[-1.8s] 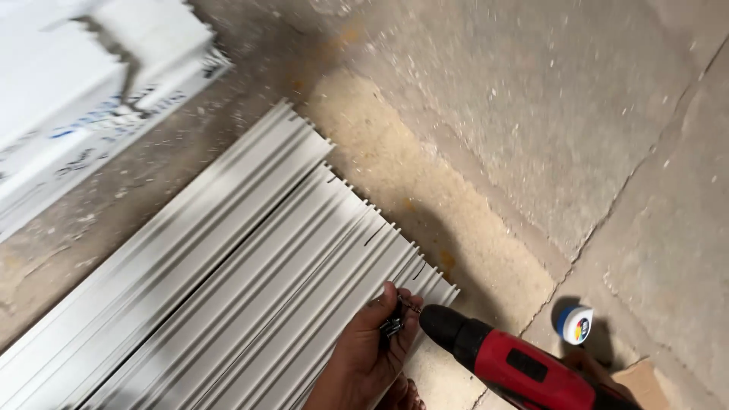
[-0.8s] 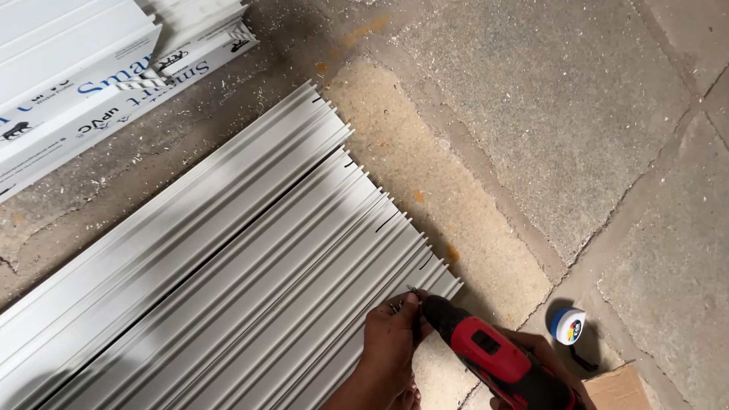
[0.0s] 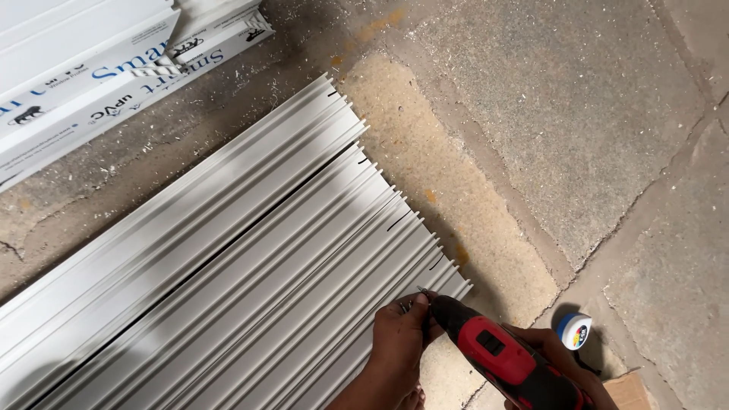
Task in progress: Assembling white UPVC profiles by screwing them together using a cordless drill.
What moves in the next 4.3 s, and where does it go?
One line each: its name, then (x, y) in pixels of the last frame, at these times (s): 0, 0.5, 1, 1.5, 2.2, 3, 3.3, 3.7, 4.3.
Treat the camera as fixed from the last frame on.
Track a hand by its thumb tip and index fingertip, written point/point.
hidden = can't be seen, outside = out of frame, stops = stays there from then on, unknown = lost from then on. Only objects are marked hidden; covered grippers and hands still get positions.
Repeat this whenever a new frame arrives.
red and black cordless drill: (497, 351) (493, 346) (489, 340) (482, 333) (515, 330) (536, 337) (515, 351) (479, 308) (482, 287)
handful of dark screws: (424, 323) hidden hidden hidden hidden (373, 307) (379, 306) (384, 283) (389, 280)
small metal screw: hidden hidden hidden hidden hidden (393, 284) (398, 286) (392, 246) (393, 246)
left hand: (422, 296)/(437, 300) (441, 325)/(455, 333) (401, 297)/(429, 307) (390, 296)/(409, 305) (391, 283)/(401, 285) (379, 266)/(395, 282) (386, 267)/(401, 287) (388, 252)/(401, 255) (389, 250)/(400, 254)

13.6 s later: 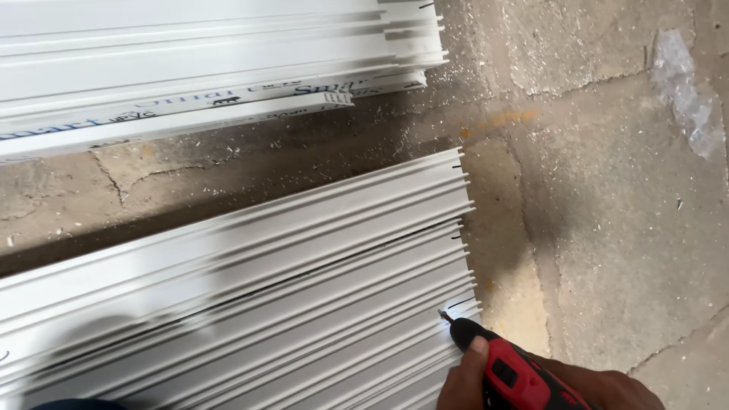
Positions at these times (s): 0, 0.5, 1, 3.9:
red and black cordless drill: (513, 374) (505, 366) (503, 363) outside
left hand: (479, 346)/(492, 352) (466, 326)/(496, 361) (450, 330)/(459, 364) (402, 317)/(399, 307)

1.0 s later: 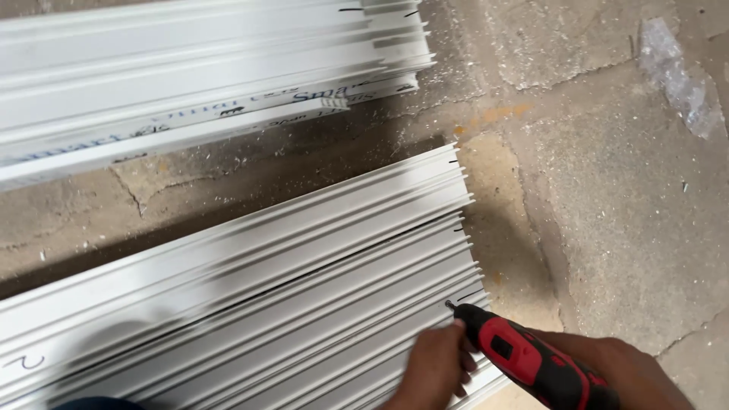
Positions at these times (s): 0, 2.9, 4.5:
red and black cordless drill: (515, 355) outside outside
left hand: (460, 324)/(472, 359) (415, 320)/(411, 310) (401, 326)/(395, 324)
right hand: (665, 404)/(609, 335) outside (711, 235)/(723, 225)

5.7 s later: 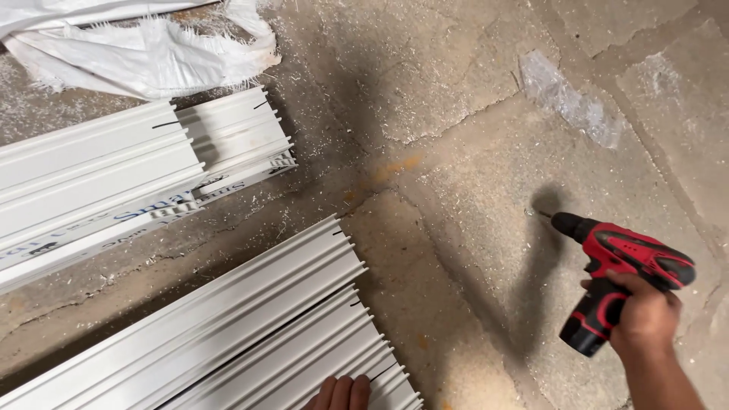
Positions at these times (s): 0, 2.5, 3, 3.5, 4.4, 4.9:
red and black cordless drill: (624, 253) hidden hidden (438, 407) (448, 345) (315, 351)
small metal screw: hidden (335, 379) (333, 384) (344, 330) (356, 317) (350, 315)
left hand: (369, 390)/(360, 374) (314, 371)/(327, 386) (307, 366)/(319, 393) (335, 336)/(354, 345) (324, 334)/(345, 345) (435, 379)/(413, 375)

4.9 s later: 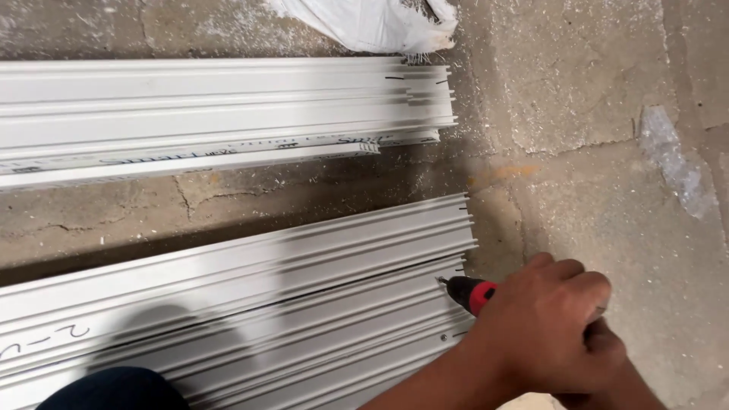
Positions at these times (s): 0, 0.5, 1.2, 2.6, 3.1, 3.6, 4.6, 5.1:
red and black cordless drill: (478, 296) (472, 294) (457, 299) (505, 306) hidden hidden (533, 362) (555, 285)
handful of dark screws: hidden hidden hidden hidden (403, 301) (415, 306) (411, 297) (433, 250)
left hand: (602, 343)/(575, 337) (580, 327)/(554, 327) (559, 328)/(524, 336) (398, 278)/(407, 280) (405, 258)/(430, 277) (411, 258)/(440, 280) (407, 256)/(435, 273) (432, 215)/(452, 233)

